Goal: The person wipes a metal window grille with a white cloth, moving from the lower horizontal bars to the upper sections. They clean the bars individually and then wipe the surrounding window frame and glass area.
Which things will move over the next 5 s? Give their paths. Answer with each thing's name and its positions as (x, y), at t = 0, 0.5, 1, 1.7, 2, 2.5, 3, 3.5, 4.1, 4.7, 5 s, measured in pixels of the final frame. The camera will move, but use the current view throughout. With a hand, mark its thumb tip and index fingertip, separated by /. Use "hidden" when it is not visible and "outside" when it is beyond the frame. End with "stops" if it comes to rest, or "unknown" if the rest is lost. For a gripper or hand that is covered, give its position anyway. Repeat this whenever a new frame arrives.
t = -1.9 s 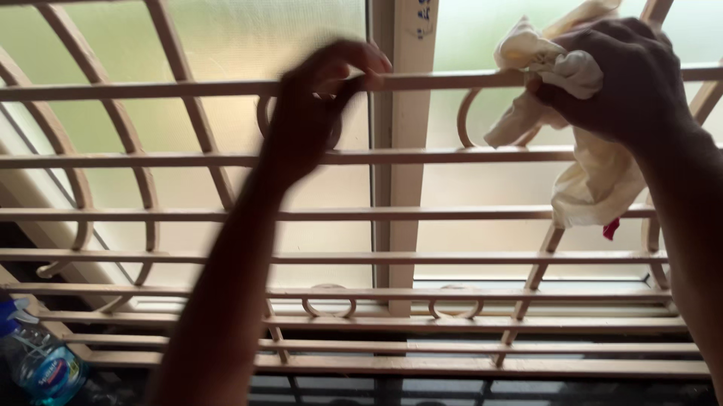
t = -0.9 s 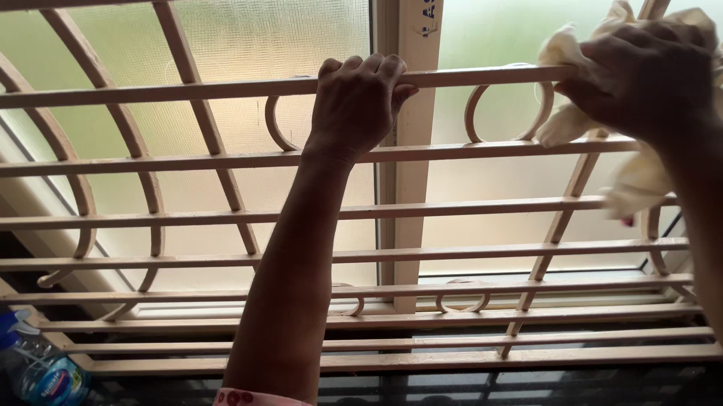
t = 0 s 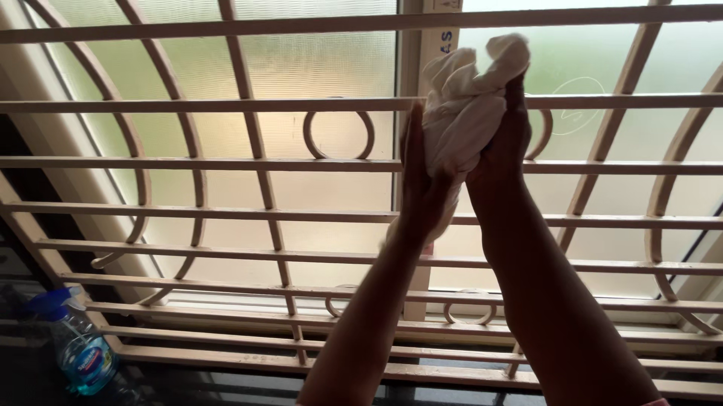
white cloth with pink trim: (463, 118) (412, 151) (373, 109) (343, 112) (327, 107) (282, 113) (264, 102) (261, 99) (271, 121) (278, 188) (285, 191)
left hand: (453, 170)/(419, 111) (373, 186)/(379, 163) (426, 95)/(427, 76) (394, 103)/(393, 93) (392, 112)/(361, 97) (356, 119)/(331, 93) (343, 114)/(311, 78) (308, 114)/(281, 80) (310, 115)/(295, 108) (318, 186)/(299, 171) (327, 193)/(276, 168)
right hand: (528, 72)/(494, 66) (405, 161)/(404, 155) (471, 80)/(478, 101) (467, 88)/(480, 116) (468, 90)/(481, 114) (486, 84)/(496, 117) (510, 92)/(516, 119) (487, 128)/(502, 109) (406, 156)/(438, 138) (413, 147)/(439, 141) (412, 146)/(436, 145)

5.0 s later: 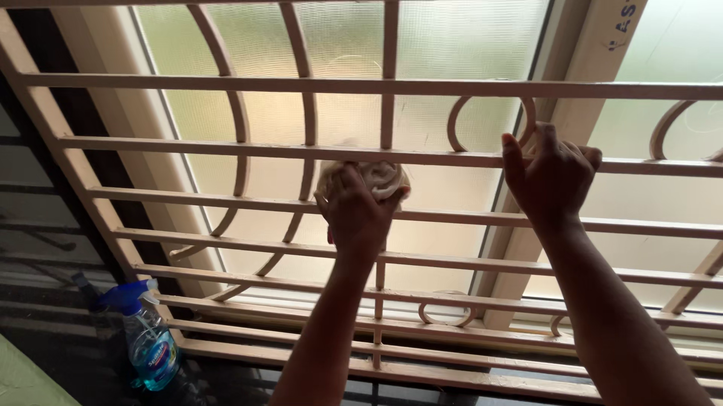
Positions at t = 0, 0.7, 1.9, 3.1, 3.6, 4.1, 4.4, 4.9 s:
white cloth with pink trim: (365, 188) (366, 194) (411, 207) (421, 215) (605, 229) (597, 239) (609, 237) outside
left hand: (410, 191)/(355, 164) (386, 186)/(369, 171) (437, 217)/(432, 204) (463, 230)/(450, 212) (620, 302)/(596, 228) (520, 206)/(503, 224) (519, 205)/(503, 225) (538, 216)/(508, 225)
right hand: (509, 139)/(534, 137) (511, 145)/(534, 138) (540, 231)/(564, 225) (548, 250)/(567, 224) (617, 229)/(632, 219) (541, 240)/(545, 212) (542, 232)/(541, 220) (679, 249)/(689, 224)

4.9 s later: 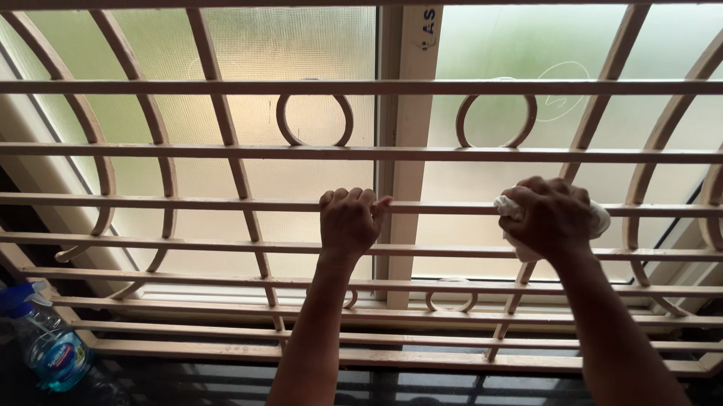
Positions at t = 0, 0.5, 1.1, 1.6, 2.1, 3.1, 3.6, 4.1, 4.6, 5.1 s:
white cloth with pink trim: (548, 220) (493, 215) (555, 214) (562, 226) (563, 228) (650, 100) (595, 90) (592, 101) (599, 122) (578, 146)
left hand: (388, 198)/(370, 207) (443, 205)/(428, 204) (453, 207)/(430, 205) (452, 206)/(431, 200) (493, 216)/(471, 212) (498, 214)/(481, 210) (499, 212)/(473, 217) (566, 222)/(528, 224) (570, 216)/(531, 221) (569, 215)/(529, 221)
right hand: (503, 220)/(510, 199) (442, 204)/(451, 195) (516, 212)/(523, 198) (519, 215)/(520, 202) (514, 219)/(518, 212) (682, 62)/(707, 52) (614, 32)/(647, 32) (613, 71)/(643, 53) (563, 124)/(605, 109) (567, 146)/(595, 130)

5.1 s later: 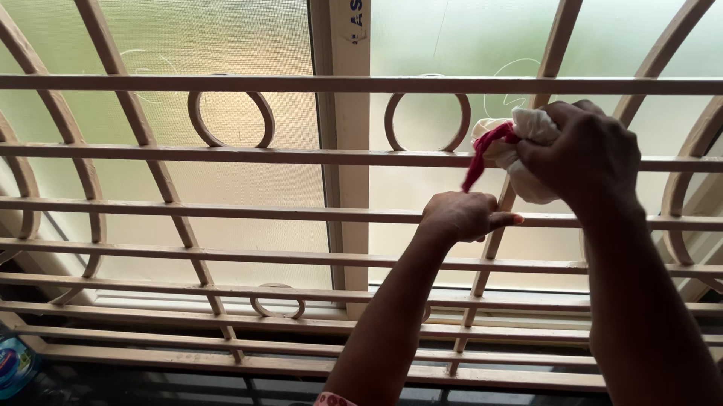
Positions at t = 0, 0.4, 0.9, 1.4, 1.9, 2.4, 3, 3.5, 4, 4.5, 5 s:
white cloth with pink trim: (529, 149) (529, 152) (529, 152) (526, 151) (550, 175) (535, 211) (532, 222) (531, 214) (530, 214) (514, 259) (495, 253)
left hand: (522, 224)/(486, 229) (515, 236)/(498, 216) (515, 233)/(500, 217) (516, 237)/(501, 217) (506, 239)/(500, 213) (509, 245)/(506, 219) (480, 192)/(478, 190) (500, 193)/(503, 187) (503, 198)/(497, 200) (507, 234)/(512, 222) (510, 232)/(501, 212)
right hand: (516, 148)/(546, 131) (518, 145)/(548, 129) (517, 142)/(551, 126) (530, 138)/(553, 125) (513, 189)/(533, 180) (518, 216)/(541, 190) (520, 234)/(555, 192) (515, 198)/(526, 184) (505, 206)/(544, 185) (481, 266)/(514, 252) (493, 264)/(503, 234)

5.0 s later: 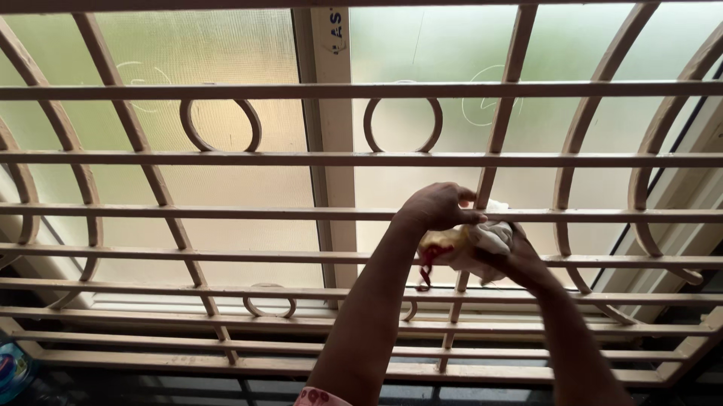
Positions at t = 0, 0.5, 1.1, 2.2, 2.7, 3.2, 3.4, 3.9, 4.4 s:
white cloth with pink trim: (474, 242) (483, 246) (472, 257) (401, 299) (405, 279) (388, 276) (409, 282) (388, 272) (285, 264)
left hand: (486, 222)/(479, 206) (491, 221)/(481, 198) (471, 213)/(465, 188) (382, 267)/(363, 242) (394, 265)/(382, 237) (427, 262)/(425, 242) (461, 268)/(447, 264) (440, 264)/(424, 248) (318, 256)/(311, 240)
right hand: (471, 252)/(482, 226) (475, 233)/(481, 229) (453, 274)/(480, 249) (463, 284)/(458, 274) (434, 271)/(436, 257) (489, 241)/(491, 241) (496, 240)/(484, 239) (476, 240)/(482, 247) (478, 236)/(485, 243)

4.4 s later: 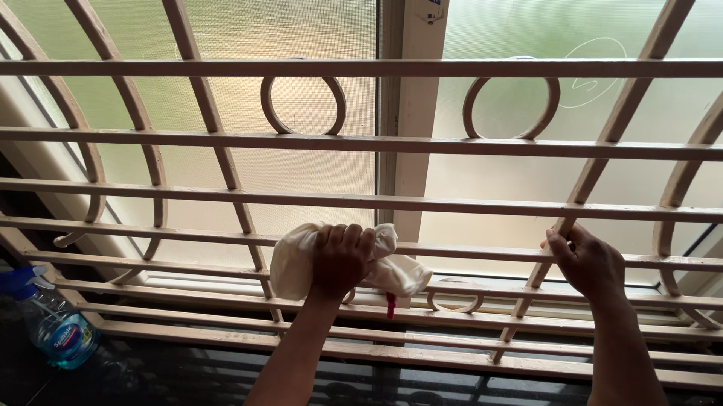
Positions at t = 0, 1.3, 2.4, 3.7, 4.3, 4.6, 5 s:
white cloth with pink trim: (339, 259) (344, 262) (323, 262) (424, 273) (423, 273) (288, 269) (239, 268)
left hand: (374, 250)/(368, 233) (433, 257)/(406, 231) (397, 263)/(379, 231) (507, 280)/(491, 257) (493, 268)/(488, 242) (355, 253)/(343, 232) (308, 259)/(291, 243)
right hand: (553, 234)/(558, 240) (550, 230)/(552, 237) (557, 235)/(561, 241) (517, 263)/(553, 240) (522, 265)/(552, 241) (528, 267)/(563, 247) (534, 272)/(568, 249)

